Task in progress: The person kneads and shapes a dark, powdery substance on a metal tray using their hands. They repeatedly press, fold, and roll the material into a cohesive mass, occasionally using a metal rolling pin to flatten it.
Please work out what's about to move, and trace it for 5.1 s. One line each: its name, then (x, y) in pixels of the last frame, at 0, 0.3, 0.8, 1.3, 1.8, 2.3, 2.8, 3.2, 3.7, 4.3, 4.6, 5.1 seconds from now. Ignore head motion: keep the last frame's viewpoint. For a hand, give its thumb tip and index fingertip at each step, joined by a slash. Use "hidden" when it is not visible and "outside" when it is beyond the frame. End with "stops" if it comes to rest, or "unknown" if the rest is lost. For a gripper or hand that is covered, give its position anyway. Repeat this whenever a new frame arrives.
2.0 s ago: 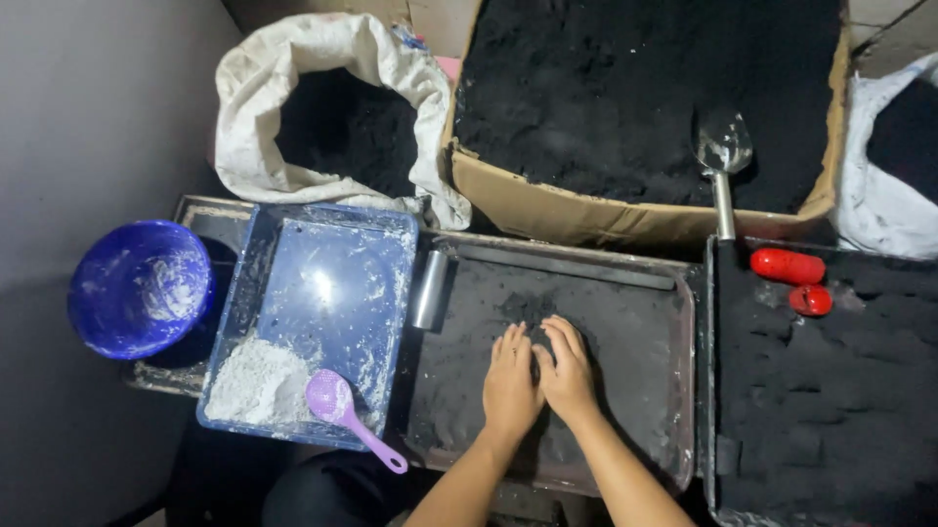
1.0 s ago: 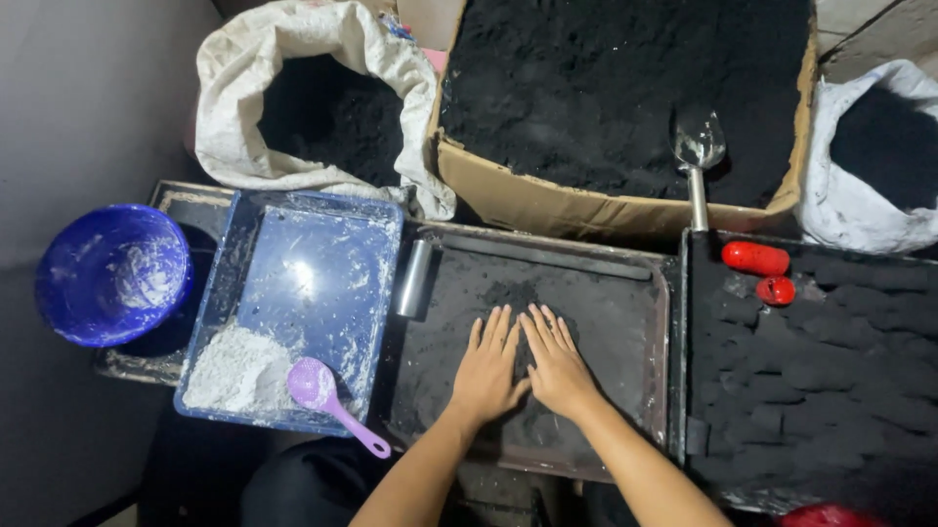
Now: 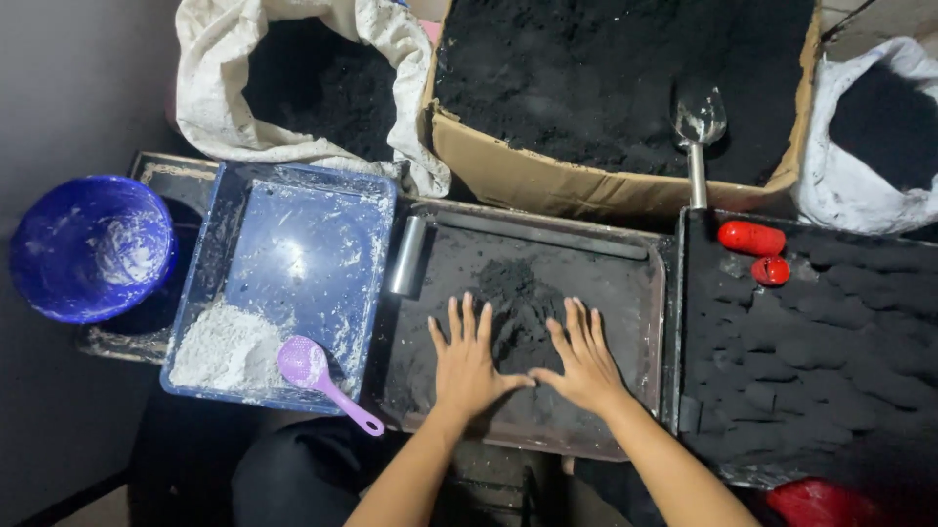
left hand: (532, 388)/(487, 305) (521, 378)/(465, 304) (518, 297)/(507, 257) (510, 331)/(497, 292) (544, 374)/(492, 311) (522, 311)/(507, 262) (524, 353)/(491, 283) (519, 390)/(484, 299) (520, 355)/(502, 292) (515, 374)/(501, 305) (499, 348)/(505, 301) (488, 334)/(504, 299)
right hand: (531, 372)/(545, 314) (547, 349)/(573, 292) (531, 309)/(520, 276) (535, 326)/(547, 294) (511, 296)/(506, 264) (508, 377)/(528, 304) (512, 375)/(524, 293) (517, 395)/(520, 319) (502, 327)/(508, 292) (518, 330)/(512, 301) (514, 337)/(513, 306) (535, 314)/(527, 300)

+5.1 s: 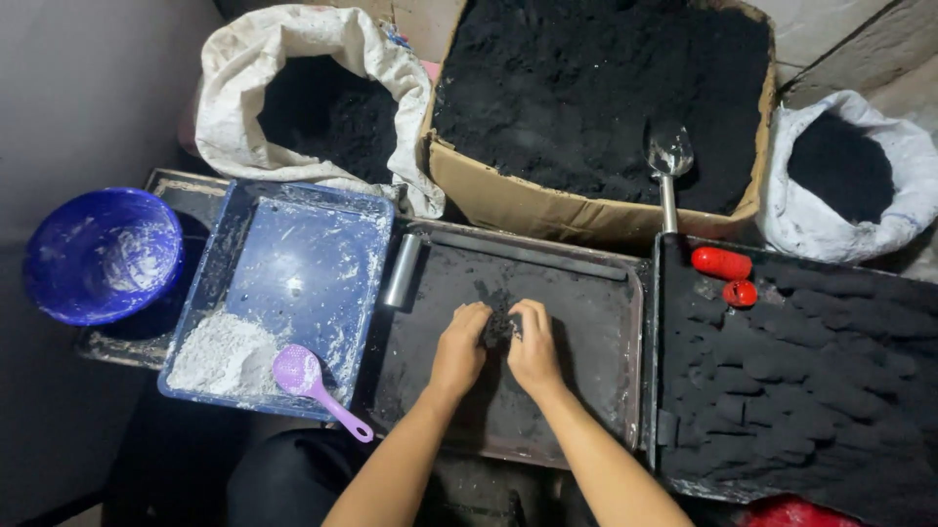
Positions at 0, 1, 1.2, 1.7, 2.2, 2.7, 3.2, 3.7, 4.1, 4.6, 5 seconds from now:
left hand: (475, 345)/(492, 312) (497, 312)/(489, 319) (495, 317)/(491, 320) (487, 337)/(483, 335) (474, 333)/(479, 309) (508, 363)/(484, 303) (467, 360)/(489, 311) (489, 352)/(483, 294) (474, 350)/(489, 304) (516, 383)/(477, 317) (494, 357)/(485, 319)
right hand: (520, 327)/(512, 313) (511, 322)/(519, 325) (511, 323)/(517, 326) (505, 333)/(503, 322) (506, 344)/(491, 312) (490, 333)/(490, 307) (492, 374)/(500, 333) (486, 345)/(497, 301) (502, 340)/(496, 317) (509, 354)/(529, 317) (501, 337)/(491, 308)

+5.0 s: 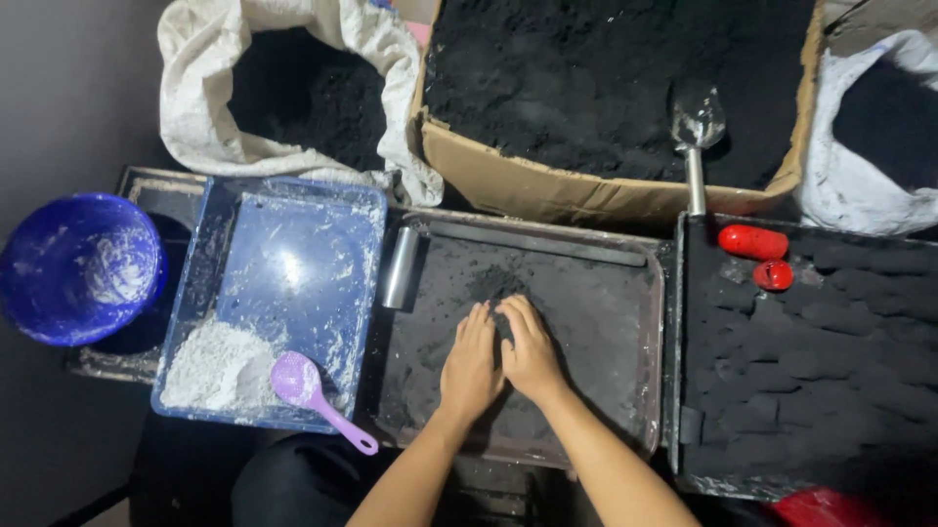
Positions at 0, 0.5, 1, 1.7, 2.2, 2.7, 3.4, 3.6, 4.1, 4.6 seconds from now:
small mound of dark powdery dough: (498, 319) (502, 327) (506, 318) (511, 322) (507, 329) (507, 331) (494, 323) (504, 337) (509, 332) (500, 326)
left hand: (503, 361)/(491, 321) (471, 350)/(479, 315) (500, 326)/(487, 325) (502, 321)/(489, 329) (484, 349)/(496, 313) (493, 369)/(490, 314) (502, 365)/(487, 308) (496, 367)/(496, 312) (487, 358)/(496, 312) (479, 331)/(477, 330)
right hand: (509, 338)/(497, 308) (530, 333)/(520, 315) (521, 320)/(517, 317) (529, 328)/(516, 322) (534, 340)/(516, 312) (527, 366)/(525, 320) (498, 334)/(493, 310) (508, 370)/(507, 323) (536, 328)/(516, 315) (517, 339)/(523, 332)

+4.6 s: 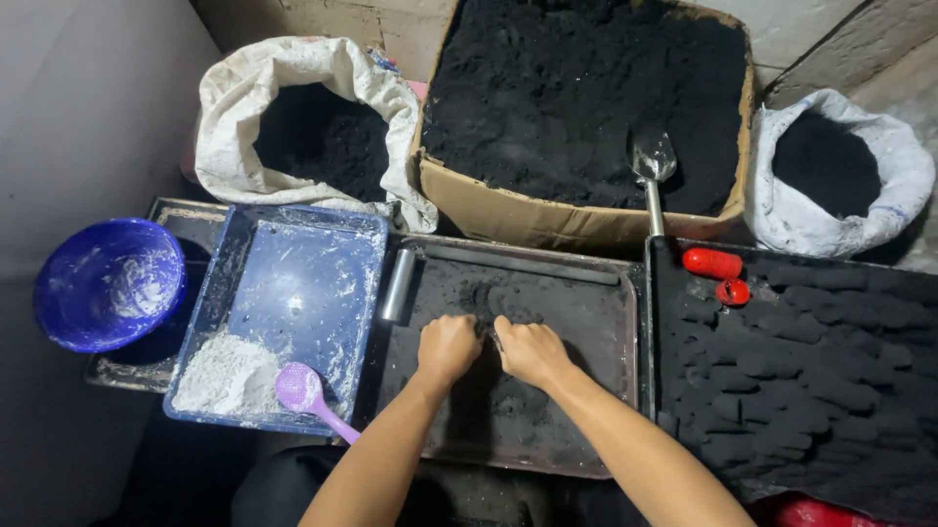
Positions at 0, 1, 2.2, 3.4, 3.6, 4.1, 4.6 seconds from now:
left hand: (470, 340)/(468, 340) (469, 339)/(473, 330) (506, 386)/(478, 305) (447, 314)/(452, 254) (433, 300)/(442, 244) (425, 296)/(429, 242) (460, 384)/(450, 311)
right hand: (504, 344)/(509, 338) (512, 339)/(502, 330) (497, 327)/(498, 296) (461, 414)/(467, 356) (412, 442)/(404, 396) (400, 402)/(398, 362) (493, 334)/(514, 307)

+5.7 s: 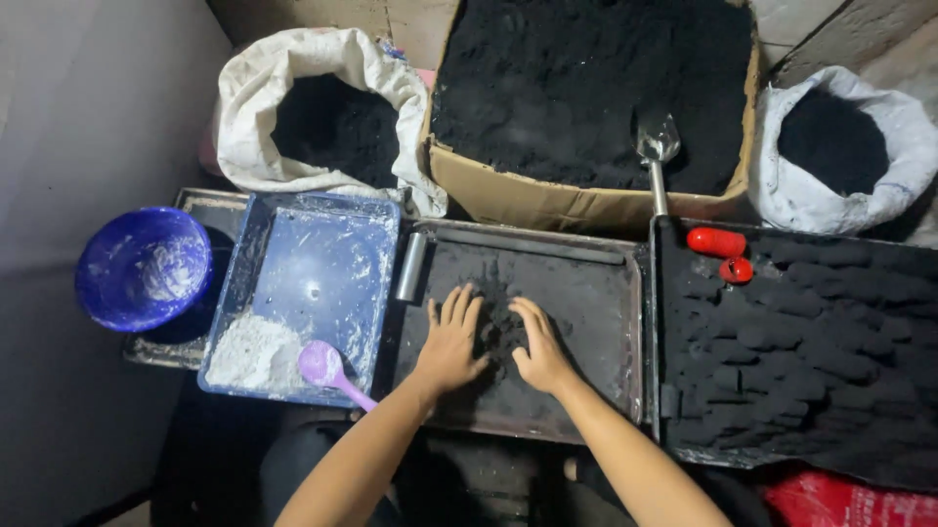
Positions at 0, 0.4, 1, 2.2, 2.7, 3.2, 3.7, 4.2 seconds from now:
small mound of dark powdery dough: (495, 322) (488, 311) (490, 320) (499, 335) (511, 344) (508, 335) (499, 301) (498, 307)
left hand: (487, 361)/(480, 300) (502, 343)/(481, 303) (493, 358)/(481, 303) (500, 363)/(486, 314) (514, 372)/(477, 320) (523, 373)/(481, 313) (518, 341)/(487, 294) (495, 337)/(500, 309)
right hand: (520, 348)/(509, 308) (492, 323)/(490, 299) (506, 337)/(494, 306) (511, 357)/(517, 313) (528, 379)/(551, 339) (533, 387)/(563, 354) (509, 319)/(521, 287) (519, 324)/(503, 307)

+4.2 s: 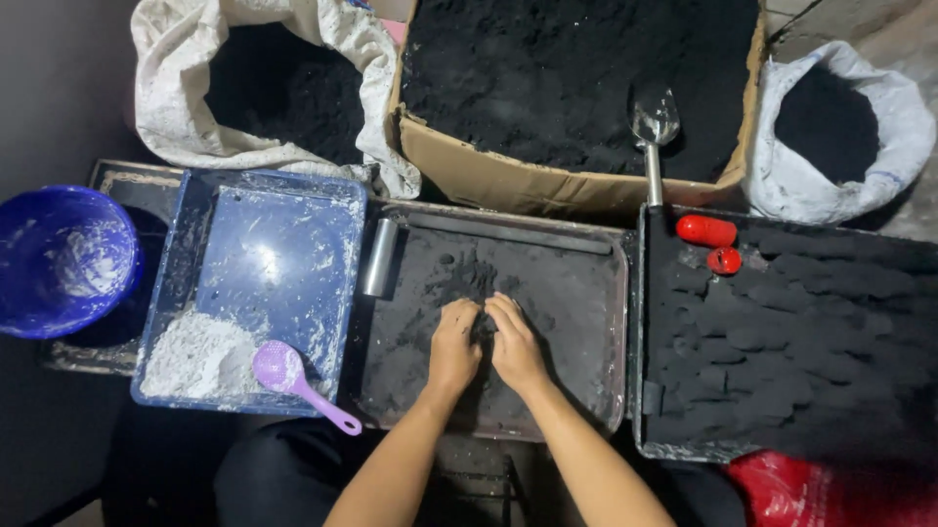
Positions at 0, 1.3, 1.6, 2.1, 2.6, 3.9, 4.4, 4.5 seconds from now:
small mound of dark powdery dough: (481, 313) (484, 312) (488, 316) (487, 312) (487, 313) (483, 319) (500, 330) (500, 334)
left hand: (475, 339)/(482, 309) (463, 333)/(462, 327) (460, 336)/(465, 317) (468, 332)/(479, 316) (500, 386)/(457, 295) (498, 375)/(464, 292) (481, 284)/(460, 252) (500, 288)/(483, 257)
right hand: (502, 327)/(485, 309) (509, 326)/(504, 321) (517, 331)/(506, 311) (511, 332)/(496, 317) (512, 327)/(520, 290) (488, 357)/(500, 300) (540, 286)/(564, 259) (524, 288)/(541, 257)

